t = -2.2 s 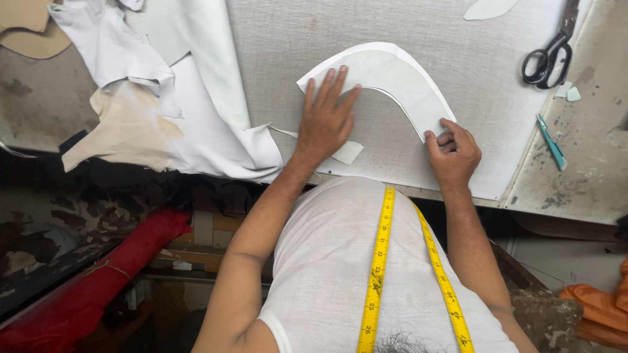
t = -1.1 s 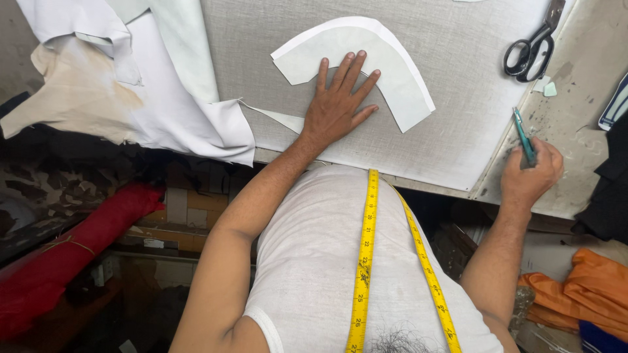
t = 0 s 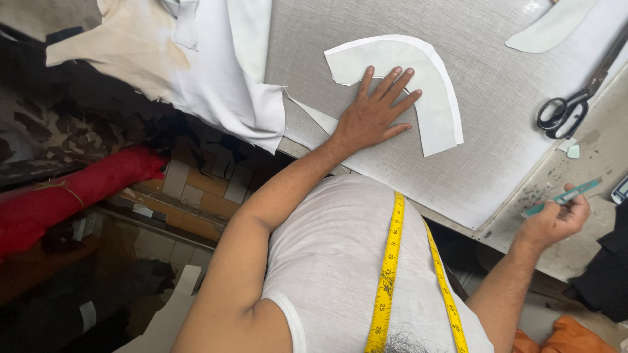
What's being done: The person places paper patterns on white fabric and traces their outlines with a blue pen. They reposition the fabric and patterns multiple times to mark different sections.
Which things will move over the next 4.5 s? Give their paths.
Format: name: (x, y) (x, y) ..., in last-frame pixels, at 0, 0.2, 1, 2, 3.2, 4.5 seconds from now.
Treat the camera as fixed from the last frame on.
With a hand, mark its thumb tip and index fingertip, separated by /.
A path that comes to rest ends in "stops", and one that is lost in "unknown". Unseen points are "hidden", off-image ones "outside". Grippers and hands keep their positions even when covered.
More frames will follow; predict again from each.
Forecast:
teal craft knife: (562, 198) (532, 177) (517, 104) (431, 50) (400, 34) (424, 42)
pale green arch-shaped pattern piece: (414, 62) (414, 62) (440, 61) (424, 56) (420, 68) (420, 68)
white arch-shaped piece: (429, 47) (429, 47) (460, 42) (427, 33) (421, 84) hidden
thin white trimmed strip: hidden hidden hidden hidden (384, 39) (403, 37)
left hand: (411, 131)/(419, 94) (411, 130)/(419, 91) (418, 111)/(422, 76) (418, 106)/(410, 66) (414, 102)/(402, 68) (380, 28)/(375, 31)
right hand: (552, 206)/(566, 190) (528, 182)/(540, 160) (483, 114)/(506, 101) (441, 61)/(435, 39) (423, 36)/(406, 35) (435, 41)/(424, 35)

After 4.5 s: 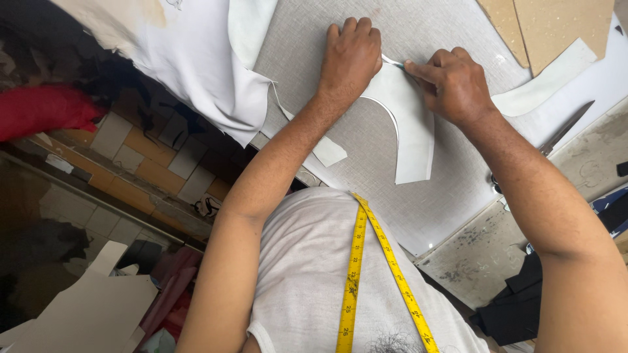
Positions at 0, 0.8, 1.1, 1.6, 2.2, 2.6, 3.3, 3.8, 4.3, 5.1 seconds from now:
teal craft knife: (412, 76) (427, 87) (425, 86) (425, 91) (425, 122) (426, 144) (422, 150) (413, 190) (471, 208) (476, 206)
thin white trimmed strip: (391, 61) (394, 49) (410, 67) (413, 72) (417, 75) (420, 77) (418, 113) (425, 103) (455, 87) (490, 180)
left hand: (371, 43)/(366, 45) (370, 17)/(364, 12) (408, 55)/(401, 46) (402, 50)/(398, 55) (412, 38)/(407, 38) (414, 27)/(412, 24) (419, 100)/(419, 83) (426, 84)/(426, 69) (456, 106)/(441, 103) (442, 65)/(453, 54)
right hand: (419, 76)/(411, 67) (426, 90)/(426, 81) (428, 88)/(426, 77) (427, 94)/(426, 85) (426, 125)/(427, 110) (427, 150)/(429, 136) (423, 154)/(427, 140) (416, 194)/(421, 182) (467, 207)/(484, 200) (544, 266)/(530, 263)

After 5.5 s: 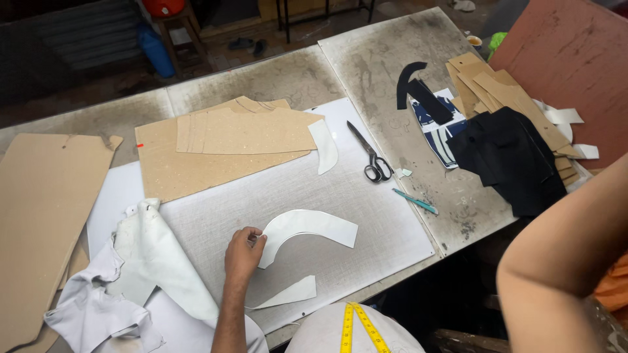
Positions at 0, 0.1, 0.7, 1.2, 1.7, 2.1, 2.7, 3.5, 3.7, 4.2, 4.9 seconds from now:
pale green arch-shaped pattern piece: (302, 222) (299, 223) (310, 226) (304, 264) (318, 214) (256, 201) (228, 218) (228, 218) (228, 218) (228, 218) (268, 196)
white arch-shaped piece: hidden hidden hidden hidden hidden (256, 213) (222, 233) (222, 233) (222, 233) (222, 233) (256, 213)
small curved pattern piece: (325, 146) (325, 146) (325, 146) (328, 154) (327, 164) (330, 166) (283, 267) (282, 242) (286, 241) (298, 238) (299, 231)
pale triangular fabric scrap: (294, 292) (294, 292) (294, 292) (294, 292) (294, 292) (294, 292) (294, 292) (294, 292) (289, 305) (294, 310) (294, 310)
left hand: (265, 237)/(259, 233) (269, 239)/(258, 234) (283, 250)/(277, 247) (279, 296)/(276, 283) (308, 232)/(305, 210) (230, 226)/(213, 212) (289, 261)/(287, 247) (261, 305)/(256, 298) (286, 315)/(279, 310) (234, 308)/(223, 297) (219, 224)/(206, 212)

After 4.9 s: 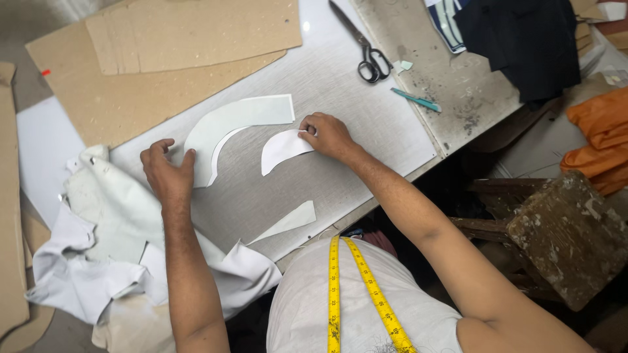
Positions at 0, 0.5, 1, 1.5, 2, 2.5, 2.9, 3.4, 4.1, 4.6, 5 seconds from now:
teal craft knife: (417, 100) (417, 100) (417, 100) (417, 100) (417, 100) (404, 93) (398, 97) (281, 156) (398, 163) (295, 209) (325, 151)
pale green arch-shaped pattern piece: (228, 118) (264, 121) (216, 94) stops
white arch-shaped piece: (225, 140) (226, 115) (228, 81) stops
small curved pattern piece: (286, 146) (319, 65) stops
large white leather-like fabric: (132, 255) (132, 255) (132, 255) (159, 304) (180, 269) (191, 238) (198, 219) (199, 216) (212, 188) (207, 197) (214, 194)
pale triangular fabric scrap: (292, 221) (292, 221) (292, 221) (286, 227) (323, 177) (334, 135) (334, 135) (334, 135) (413, 177) hidden hidden
left hand: (192, 159)/(171, 149) (229, 157)/(234, 145) (126, 139)/(90, 127) (130, 234)/(111, 241) (144, 206)/(124, 214) unknown
right hand: (303, 137)/(306, 134) (288, 126)/(279, 90) (263, 97)/(257, 64) (301, 223)/(298, 217) (329, 171)/(327, 164) (406, 97)/(402, 83) (408, 98)/(403, 88) (300, 159)/(289, 149) (402, 182)/(404, 176) (297, 211)/(289, 210) (321, 159)/(319, 152)

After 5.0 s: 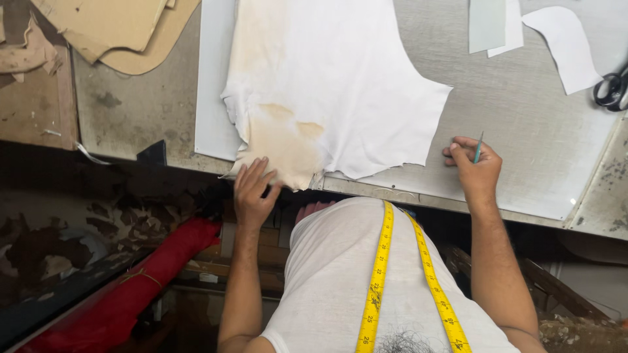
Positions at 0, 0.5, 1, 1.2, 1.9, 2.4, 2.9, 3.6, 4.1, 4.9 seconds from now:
teal craft knife: (478, 150) (460, 151) (530, 194) (522, 185) (495, 187) (488, 218) (503, 159) (506, 171) (609, 148) (597, 87)
small curved pattern piece: (566, 45) (566, 45) (566, 45) (566, 45) (566, 45) (566, 45) (566, 45) (566, 45) (566, 45) (560, 68)
large white leather-like fabric: (329, 83) (335, 86) (372, 115) (380, 105) (304, 128) (327, 151) (315, 156) (318, 158) (324, 172) (324, 172)
left hand: (279, 178)/(271, 162) (267, 147)/(253, 133) (304, 59)/(289, 47) outside (219, 140)/(196, 120) (315, 180)/(303, 179) (311, 172)/(302, 163) (444, 173)/(427, 123) (423, 159)/(410, 115) (386, 168)/(367, 132)
right hand: (451, 147)/(453, 138) (428, 152)/(448, 136) (501, 175)/(518, 167) (486, 175)/(498, 178) (451, 178)/(462, 180) (457, 203)/(466, 206) (457, 154)/(472, 150) (471, 161)/(473, 157) (569, 134)/(561, 129) (554, 94)/(575, 87)

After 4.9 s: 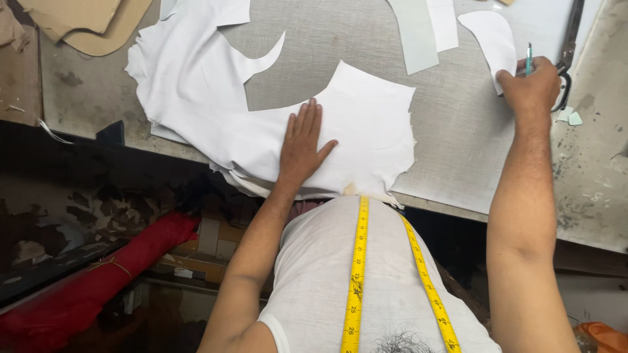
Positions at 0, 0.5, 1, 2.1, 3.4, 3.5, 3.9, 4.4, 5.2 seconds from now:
teal craft knife: (529, 64) (395, 153) (395, 139) (411, 163) (412, 161) (411, 160) (416, 165) (417, 167) (428, 164)
small curved pattern piece: (495, 44) (356, 157) (350, 120) (384, 108) (396, 112) (402, 115) (395, 110) (393, 111) (400, 102)
left hand: (339, 146)/(319, 108) (357, 182)/(348, 132) (343, 128)/(337, 109) (362, 148)/(371, 114) (358, 86)/(361, 71) (366, 116)/(374, 94) (360, 118)/(368, 95) (361, 116)/(368, 88) (352, 116)/(368, 88)
right hand: (500, 76)/(518, 69) (377, 163)/(378, 155) (374, 143)/(372, 129) (399, 156)/(404, 145) (406, 155)/(415, 139) (406, 156)/(416, 139) (411, 160)/(418, 146) (412, 161)/(419, 146) (424, 169)/(428, 152)

